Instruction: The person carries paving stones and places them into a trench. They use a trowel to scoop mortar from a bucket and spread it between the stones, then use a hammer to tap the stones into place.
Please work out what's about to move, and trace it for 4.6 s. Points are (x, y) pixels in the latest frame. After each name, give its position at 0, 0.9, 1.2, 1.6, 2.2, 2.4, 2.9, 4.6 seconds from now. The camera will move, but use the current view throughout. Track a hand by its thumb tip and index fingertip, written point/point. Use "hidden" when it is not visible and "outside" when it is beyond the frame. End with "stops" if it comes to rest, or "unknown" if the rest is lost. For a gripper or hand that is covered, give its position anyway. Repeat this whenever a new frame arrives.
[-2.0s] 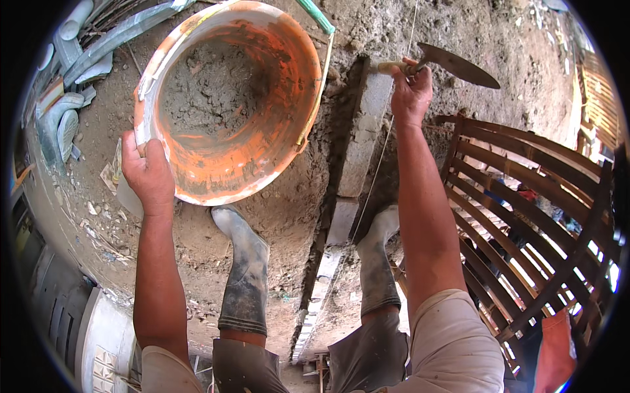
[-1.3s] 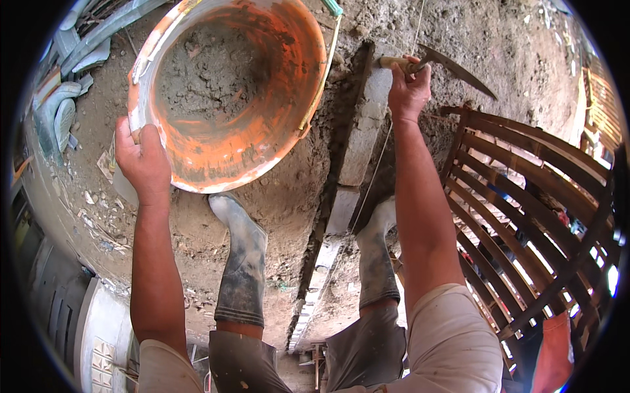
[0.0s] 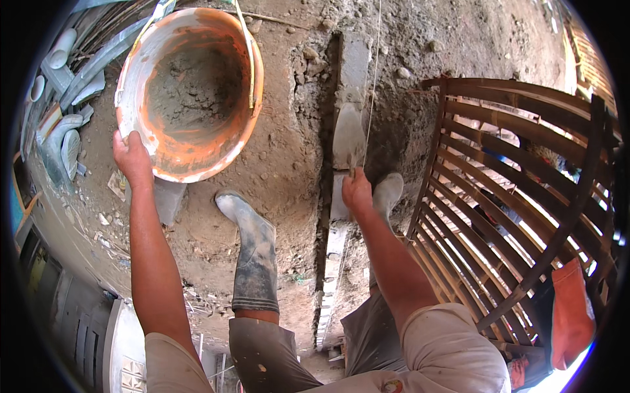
orange mortar bucket: (190, 95) (217, 101) (215, 94) (215, 96) (203, 102) (204, 104) (204, 104) (185, 102)
metal trowel with wooden handle: (349, 143) (271, 108) (222, 78) (208, 130) (348, 205) (370, 208) (367, 198) (331, 202)
left hand: (132, 133)/(131, 125) (169, 140)/(165, 139) (168, 130)/(164, 128) (164, 135)/(161, 133) (148, 138)/(146, 133) (147, 136)/(145, 130) (150, 140)/(147, 133) (135, 142)/(131, 132)
right hand: (348, 176)/(355, 172) (314, 157)/(313, 139) (252, 105)/(254, 96) (238, 154)/(238, 145) (350, 249)/(356, 233) (374, 246)/(378, 232) (379, 239)/(377, 227) (320, 233)/(326, 230)

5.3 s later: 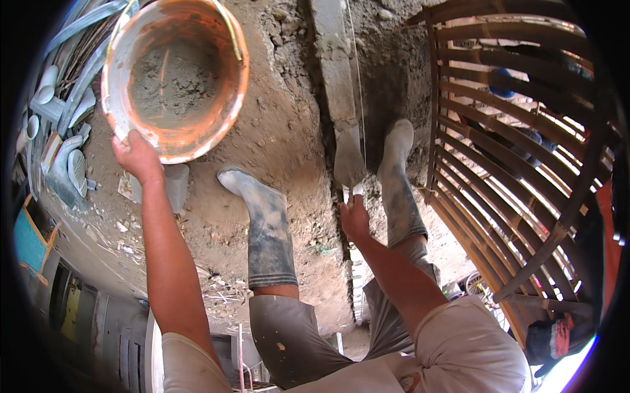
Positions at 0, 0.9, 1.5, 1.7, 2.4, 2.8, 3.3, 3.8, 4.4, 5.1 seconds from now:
orange mortar bucket: (176, 80) (200, 75) (189, 79) (190, 78) (188, 82) (187, 82) (184, 79) (190, 88) (149, 357) hidden
metal trowel with wooden handle: (349, 166) (210, 100) (329, 154) (368, 164) (341, 162) (349, 166) (346, 156) (342, 147) (130, 277) hidden
left hand: (131, 130)/(128, 126) (163, 120)/(157, 120) (138, 122)/(135, 120) (138, 120)/(134, 118) (133, 120)/(128, 116) (132, 121)/(127, 117) (132, 124)/(127, 120) (145, 138)/(141, 139) (120, 360)/(118, 370) unknown
right hand: (342, 205)/(352, 199) (245, 119)/(246, 112) (344, 206)/(348, 189) (362, 209)/(369, 196) (324, 191)/(328, 189) (333, 196)/(338, 190) (335, 193)/(342, 183) (348, 210)/(361, 190) (245, 333)/(215, 285) unknown

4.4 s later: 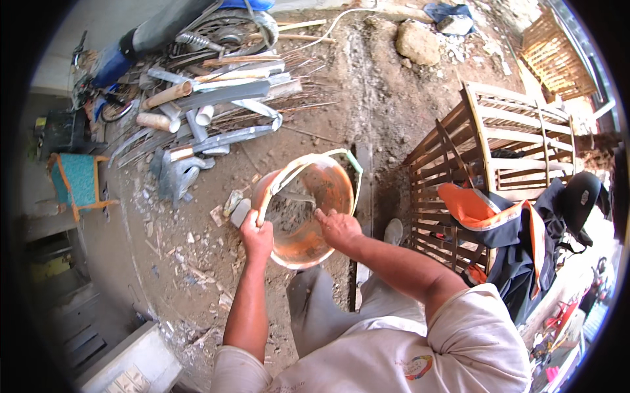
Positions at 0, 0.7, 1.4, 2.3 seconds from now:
orange mortar bucket: (304, 210) (220, 215) (209, 206) (296, 316)
metal trowel with wooden handle: (301, 200) (220, 207) (211, 217) (310, 288)
left hand: (264, 223)/(261, 224) (176, 234)/(170, 237) (146, 214)/(136, 214) (239, 296)/(229, 303)
right hand: (326, 224)/(322, 214) (264, 227)/(256, 208) (248, 246)/(251, 230) (318, 318)/(327, 306)

